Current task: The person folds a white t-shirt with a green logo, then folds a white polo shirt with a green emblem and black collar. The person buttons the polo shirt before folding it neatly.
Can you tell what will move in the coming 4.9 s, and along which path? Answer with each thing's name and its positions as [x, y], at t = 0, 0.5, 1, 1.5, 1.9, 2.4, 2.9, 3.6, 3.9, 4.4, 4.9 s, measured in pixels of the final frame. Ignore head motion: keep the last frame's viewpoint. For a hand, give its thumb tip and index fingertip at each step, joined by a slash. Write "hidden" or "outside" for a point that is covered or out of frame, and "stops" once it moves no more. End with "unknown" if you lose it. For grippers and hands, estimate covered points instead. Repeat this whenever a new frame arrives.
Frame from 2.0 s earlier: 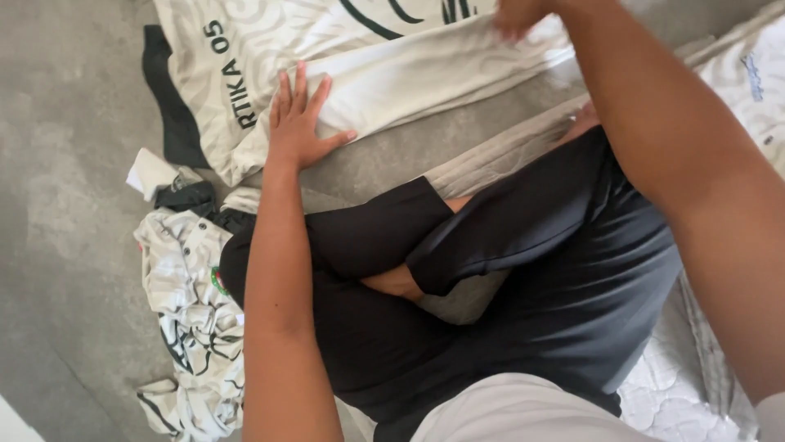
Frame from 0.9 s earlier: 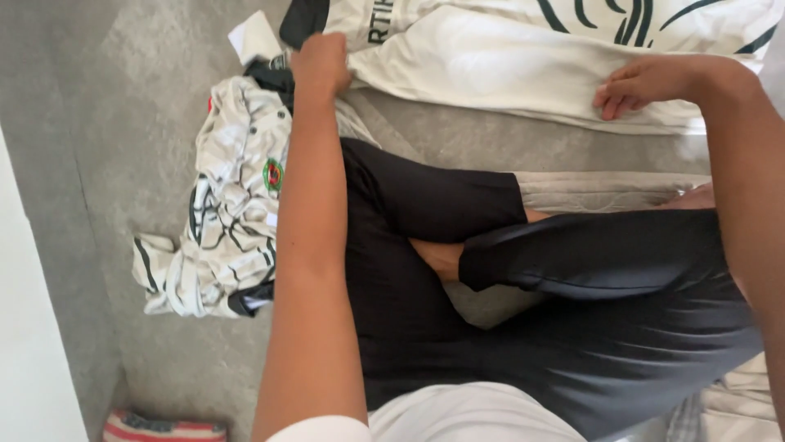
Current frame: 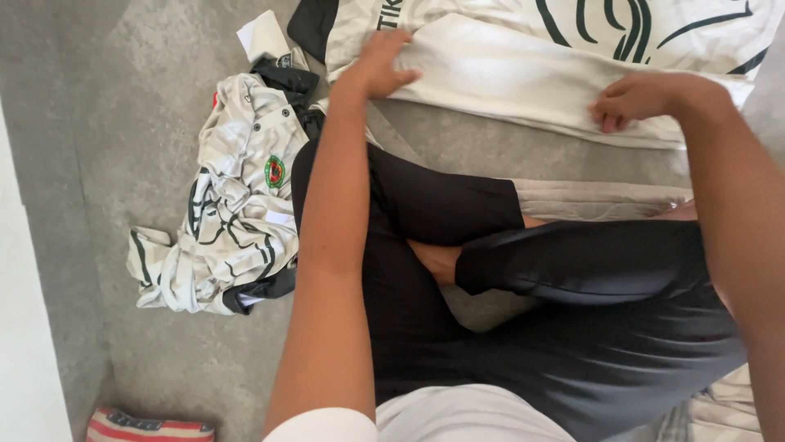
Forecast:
white long-sleeved shirt with dark collar and green print: [540, 31] [515, 21] [499, 28] [503, 39] [524, 41] [537, 44] [554, 47] [547, 16] [547, 20] [545, 47] [544, 53]
left hand: [414, 72]/[409, 41] [356, 61]/[352, 64] [354, 62]/[356, 60] [350, 93]/[343, 82] [396, 85]/[387, 63] [406, 123]/[402, 99] [409, 137]/[396, 123] [406, 91]/[408, 76] [405, 91]/[404, 82] [404, 132]/[394, 126] [448, 134]/[420, 135]
right hand: [597, 105]/[593, 127] [460, 69]/[463, 63] [395, 74]/[388, 34] [397, 80]/[394, 39] [461, 105]/[455, 55] [689, 161]/[709, 135] [727, 159]/[739, 180] [698, 129]/[715, 153] [700, 127]/[712, 139] [710, 144]/[721, 159] [618, 134]/[616, 146]

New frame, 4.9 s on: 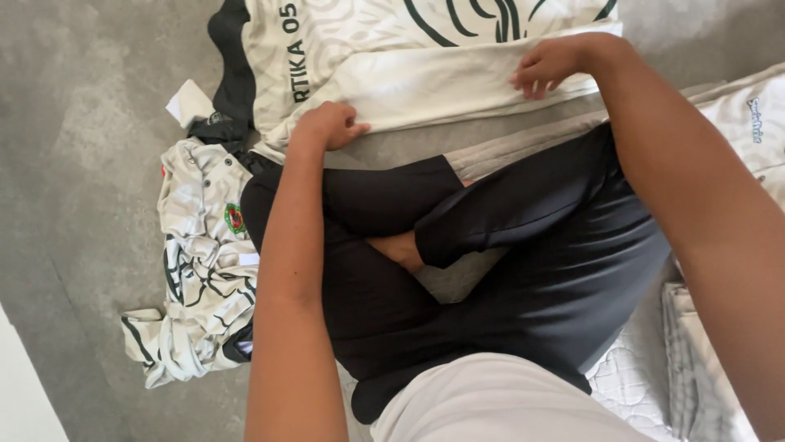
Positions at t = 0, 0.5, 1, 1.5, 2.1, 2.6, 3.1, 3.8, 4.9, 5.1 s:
white long-sleeved shirt with dark collar and green print: [423, 31] [424, 26] [427, 19] [424, 20] [424, 8] [422, 8] [421, 5] [418, 22] [427, 33] [429, 32]
left hand: [370, 127]/[346, 136] [365, 113]/[350, 101] [366, 115]/[361, 87] [367, 119]/[352, 120] [368, 83]/[354, 90] outside outside outside outside outside
right hand: [513, 78]/[519, 89] [534, 48]/[549, 69] [574, 35]/[574, 38] [531, 57]/[543, 77] outside outside outside outside outside outside

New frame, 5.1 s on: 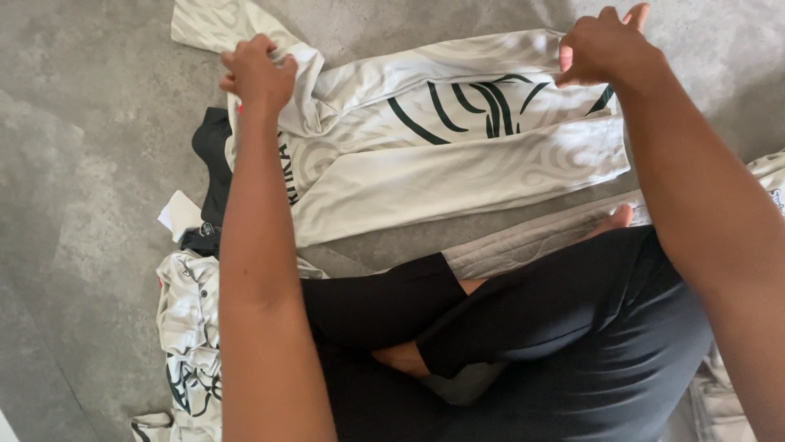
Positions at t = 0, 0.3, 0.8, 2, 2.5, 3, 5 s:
white long-sleeved shirt with dark collar and green print: [417, 135] [409, 136] [398, 140] [403, 131] [404, 128] [412, 141] [400, 144]
left hand: [285, 59]/[274, 66] [355, 132]/[360, 126] [363, 174]/[358, 148] [320, 138]/[314, 136] [324, 162]/[309, 143] [326, 160]/[318, 153] [243, 104]/[240, 103]
right hand: [553, 89]/[567, 80] [488, 85]/[499, 64] [437, 156]/[436, 137] [579, 41]/[593, 43] unknown

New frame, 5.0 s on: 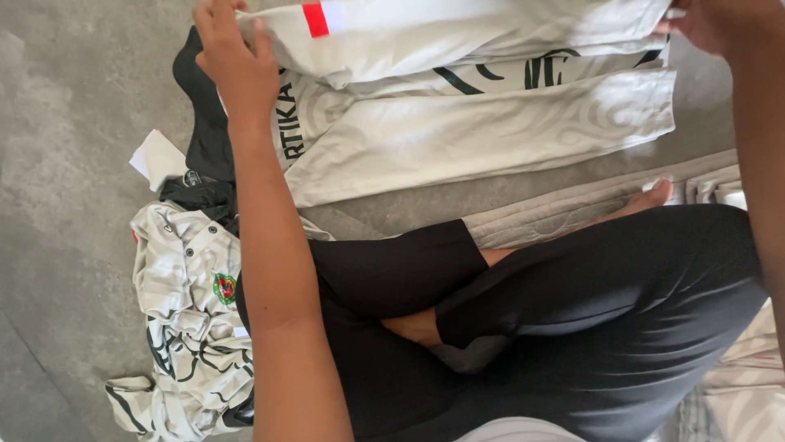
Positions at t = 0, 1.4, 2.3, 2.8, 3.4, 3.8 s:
left hand: [253, 15]/[250, 14] [330, 42]/[300, 21] [396, 63]/[362, 11] stops

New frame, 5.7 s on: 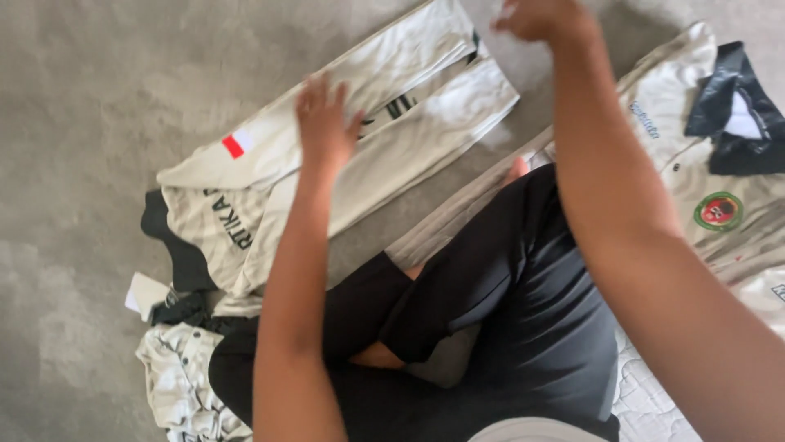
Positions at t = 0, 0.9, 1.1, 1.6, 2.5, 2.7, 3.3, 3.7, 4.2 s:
white long-sleeved shirt with dark collar and green print: [337, 147] [339, 149] [337, 151] [330, 152] [296, 165] [293, 164] stops
left hand: [357, 109]/[339, 81] [425, 32]/[430, 37] [414, 35]/[423, 30] [391, 39]/[410, 34] [342, 107]/[348, 72] [381, 103]/[357, 81] [406, 171]/[367, 140] [421, 173]/[396, 141] [428, 169]/[390, 144]
right hand: [491, 32]/[503, 7] [488, 93]/[506, 95] [483, 94]/[494, 72] [474, 91]/[493, 58] [382, 142]/[408, 132] [399, 121]/[411, 120] [372, 106]/[354, 80] [361, 98]/[352, 66] [346, 112]/[331, 84]

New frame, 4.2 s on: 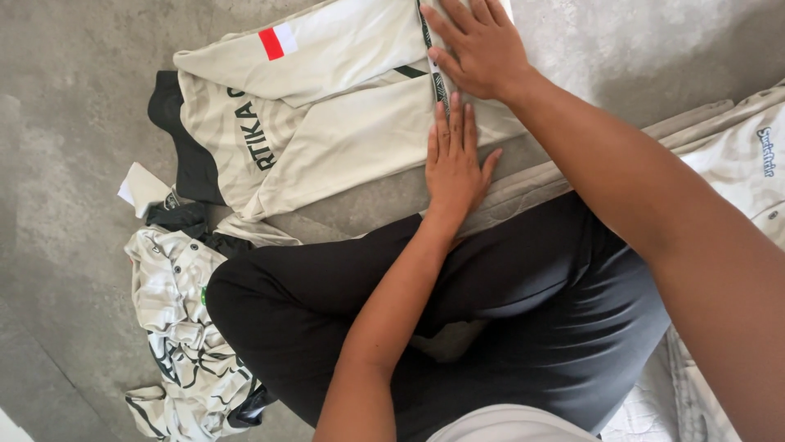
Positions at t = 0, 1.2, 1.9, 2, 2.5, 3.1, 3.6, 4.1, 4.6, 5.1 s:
white long-sleeved shirt with dark collar and green print: [343, 96] [340, 107] [364, 101] [376, 97] [385, 96] [384, 99] [417, 89] [372, 108] [328, 126] [336, 116]
left hand: [499, 148]/[467, 105] [216, 176]/[206, 172] [288, 204]/[272, 187] [292, 201]/[282, 187] [265, 170]/[265, 174] [233, 165]/[217, 163] [254, 166]/[248, 166] [294, 204]/[247, 165] [291, 202]/[239, 157] [258, 176]/[225, 151]
right hand: [429, 51]/[423, 8] [463, 34]/outside [521, 31]/[544, 29] [533, 27]/[554, 24] [540, 38]/[551, 28] [525, 79]/[533, 20] [577, 54]/[598, 35] [470, 73]/[453, 41] [317, 134]/[279, 85] [298, 75]/[329, 59]

